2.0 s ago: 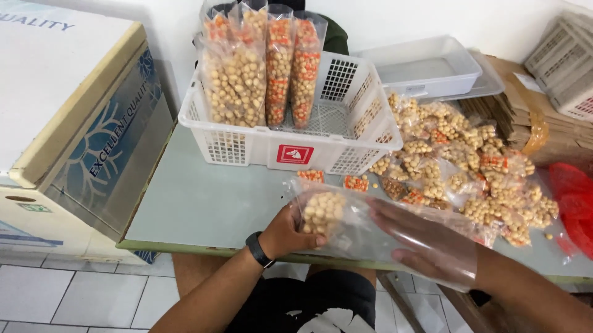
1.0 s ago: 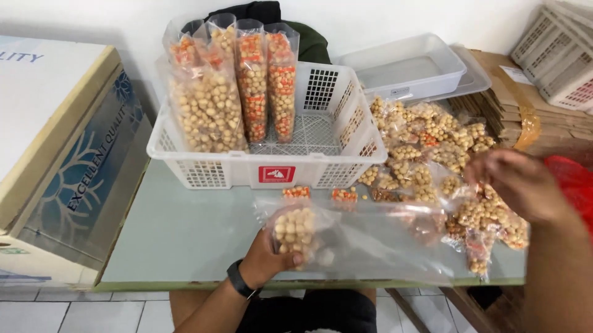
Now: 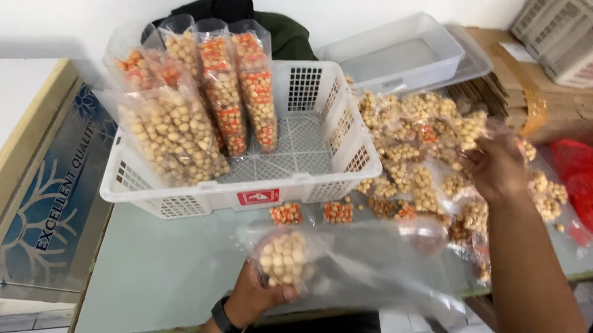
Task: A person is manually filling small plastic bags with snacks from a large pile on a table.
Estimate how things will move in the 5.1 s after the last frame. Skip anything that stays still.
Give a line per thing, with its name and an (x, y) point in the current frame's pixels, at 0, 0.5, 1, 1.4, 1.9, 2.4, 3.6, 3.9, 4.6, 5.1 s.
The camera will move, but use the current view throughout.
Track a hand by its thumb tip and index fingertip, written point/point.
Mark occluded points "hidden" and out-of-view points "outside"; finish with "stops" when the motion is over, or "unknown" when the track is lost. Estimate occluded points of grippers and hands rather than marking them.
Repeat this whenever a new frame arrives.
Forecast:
large clear plastic bag: (350, 266) (351, 272) (349, 276) (357, 288) (354, 285) (352, 290) (361, 302) (361, 293) (362, 279) (356, 269)
small packet of beige snack balls: (473, 131) (470, 278) (352, 269) (318, 272) (299, 276) (286, 290) (288, 287) (293, 281) (287, 240) (284, 243)
left hand: (293, 290)/(285, 231) (297, 307)/(287, 239) (303, 315)/(291, 240) (306, 315)/(296, 247) (302, 312)/(291, 246) (302, 307)/(298, 242) (279, 269)/(293, 237) (288, 257)/(298, 237) (304, 277)/(298, 237) (294, 278)/(295, 242)
right hand: (479, 138)/(490, 124) (484, 276)/(481, 260) (398, 269)/(378, 248) (379, 306)/(342, 253) (354, 319)/(319, 259) (331, 324)/(291, 279) (337, 315)/(285, 280) (316, 300)/(271, 269) (353, 304)/(303, 254) (372, 328)/(325, 273)

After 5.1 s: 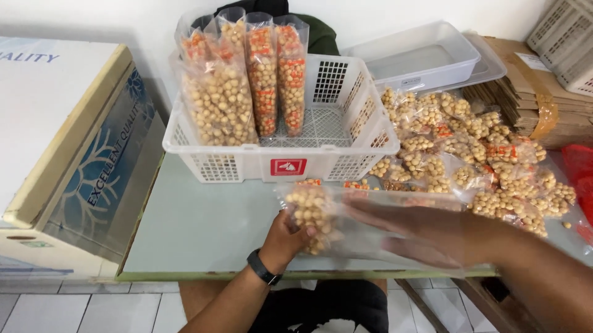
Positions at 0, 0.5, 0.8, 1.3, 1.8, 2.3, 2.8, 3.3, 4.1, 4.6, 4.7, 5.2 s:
large clear plastic bag: (371, 227) (364, 219) (360, 228) (365, 228) (366, 226) (356, 213) (362, 225) (365, 234) (371, 239) (363, 240) stops
small packet of beige snack balls: (308, 202) (300, 200) (298, 204) (301, 203) (302, 201) (297, 198) (300, 205) (299, 210) hidden hidden hidden hidden
small packet of beige snack balls: hidden hidden (440, 104) (435, 103) (456, 106) (493, 181) (414, 236) (376, 234) (338, 224) (334, 227) (333, 225) (325, 228)
left hand: (316, 228)/(317, 205) (306, 217)/(304, 198) (309, 225)/(304, 204) (313, 223)/(309, 203) (313, 220)/(311, 200) (307, 224)/(304, 196) (312, 235)/(304, 202) (318, 243)/(304, 199) (325, 246)/(315, 203) (300, 214)/(305, 205) (304, 215)/(308, 207) (307, 218)/(310, 208)
right hand: (387, 247)/(348, 208) (428, 122)/(429, 114) (432, 135)/(435, 125) (413, 123)/(422, 106) (479, 105)/(473, 107) (518, 187)/(525, 177) (427, 233)/(405, 210) (395, 262)/(376, 229) (374, 238)/(361, 219) (360, 234)/(351, 218) (362, 236)/(351, 218) (341, 231)/(337, 222)

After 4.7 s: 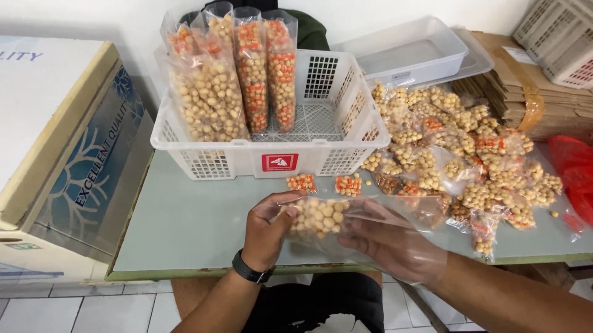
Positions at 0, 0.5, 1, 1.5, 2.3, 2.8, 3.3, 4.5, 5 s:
large clear plastic bag: (354, 231) (356, 234) (359, 237) (356, 229) (363, 240) (354, 232) (358, 234) (352, 207) (351, 207)
small packet of beige snack balls: (324, 216) (317, 220) (307, 219) (300, 209) (304, 211) (296, 208) (293, 209) (283, 192) (290, 190)
left hand: (295, 207)/(300, 199) (299, 209)/(302, 200) (319, 248)/(305, 201) (296, 224)/(288, 189) (306, 228)/(304, 195) (297, 223)/(292, 187) (310, 229)/(301, 191) (283, 199)/(296, 190) (287, 191)/(299, 189)
right hand: (353, 225)/(342, 208) (332, 222)/(329, 214) (317, 225)/(339, 249) (338, 230)/(320, 228) (347, 246)/(308, 224) (362, 253)/(333, 213) (335, 244)/(316, 229) (326, 229)/(306, 214) (335, 238)/(312, 235)

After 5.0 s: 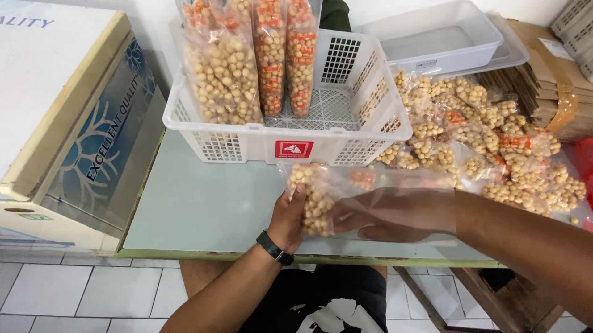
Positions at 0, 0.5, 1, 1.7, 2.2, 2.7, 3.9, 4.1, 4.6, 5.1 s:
large clear plastic bag: (369, 202) (384, 204) (387, 202) (384, 193) (378, 187) (382, 191) (378, 167) (378, 164) (347, 183) (343, 184)
small packet of beige snack balls: hidden hidden hidden hidden hidden hidden hidden hidden (468, 150) (448, 153)
left hand: (303, 180)/(314, 179) (327, 237)/(324, 180) (331, 237)/(319, 177) (323, 222)/(327, 187) (317, 214)/(330, 179) (303, 201)/(325, 185) (334, 201)/(332, 178) (313, 211)/(289, 164) (335, 227)/(330, 186) (331, 226)/(323, 191)
right hand: (353, 233)/(327, 228) (357, 230)/(322, 228) (367, 228)/(335, 222) (382, 223)/(347, 202) (382, 213)/(344, 205) (375, 207)/(336, 193) (343, 213)/(353, 179) (362, 212)/(366, 187) (364, 233)/(364, 190) (440, 162)/(446, 153)

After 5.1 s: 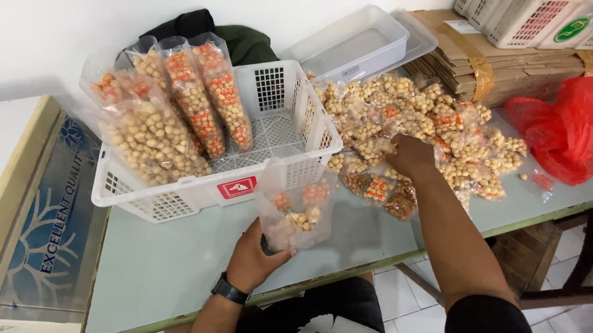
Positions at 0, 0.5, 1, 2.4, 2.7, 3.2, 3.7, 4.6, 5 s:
large clear plastic bag: (296, 205) (298, 203) (300, 200) (300, 207) (303, 204) (295, 207) (295, 208) (305, 215) (306, 218)
small packet of beige snack balls: (391, 146) (407, 124) (371, 113) (289, 219) hidden hidden hidden hidden hidden
right hand: (387, 156)/(391, 146) (416, 118)/(414, 114) (391, 100)/(390, 87) (296, 207)/(294, 206) (300, 232)/(308, 229) (279, 239)/(286, 237) (293, 210)/(293, 212) (368, 100)/(371, 82) (375, 86)/(379, 88)

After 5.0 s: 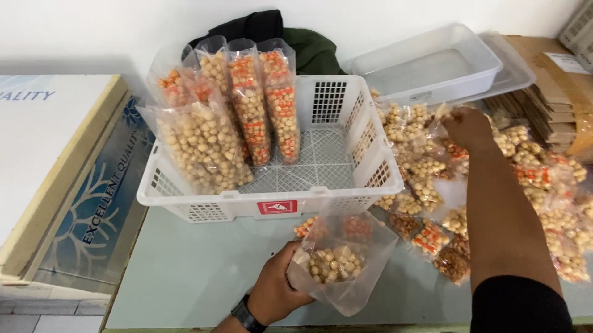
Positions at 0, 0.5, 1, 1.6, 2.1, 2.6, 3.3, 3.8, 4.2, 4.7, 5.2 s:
large clear plastic bag: (340, 259) (342, 249) (335, 258) (331, 257) (331, 255) (335, 257) (339, 256) (337, 246) (329, 257) (330, 254) (335, 252)
small packet of beige snack balls: (448, 117) (491, 92) (330, 287) hidden hidden hidden hidden hidden hidden hidden hidden
small packet of beige snack balls: hidden hidden hidden hidden hidden hidden (447, 115) (354, 262) (327, 276) hidden hidden
left hand: (329, 291)/(314, 244) (318, 293)/(312, 248) (318, 295)/(310, 251) (324, 295)/(310, 244) (318, 293)/(306, 253) (311, 299)/(300, 247) (322, 291)/(307, 242) (317, 291)/(306, 243) (319, 291)/(308, 243) (326, 296)/(309, 241) (318, 295)/(305, 245)
right hand: (443, 117)/(446, 120) (473, 100)/(484, 80) (313, 291)/(329, 281) (328, 275)/(330, 264) (324, 268)/(325, 264) (431, 118)/(438, 115) (447, 109)/(459, 109) (383, 267)/(384, 263) (326, 270)/(327, 259) (298, 300)/(318, 293) (454, 89)/(439, 102)

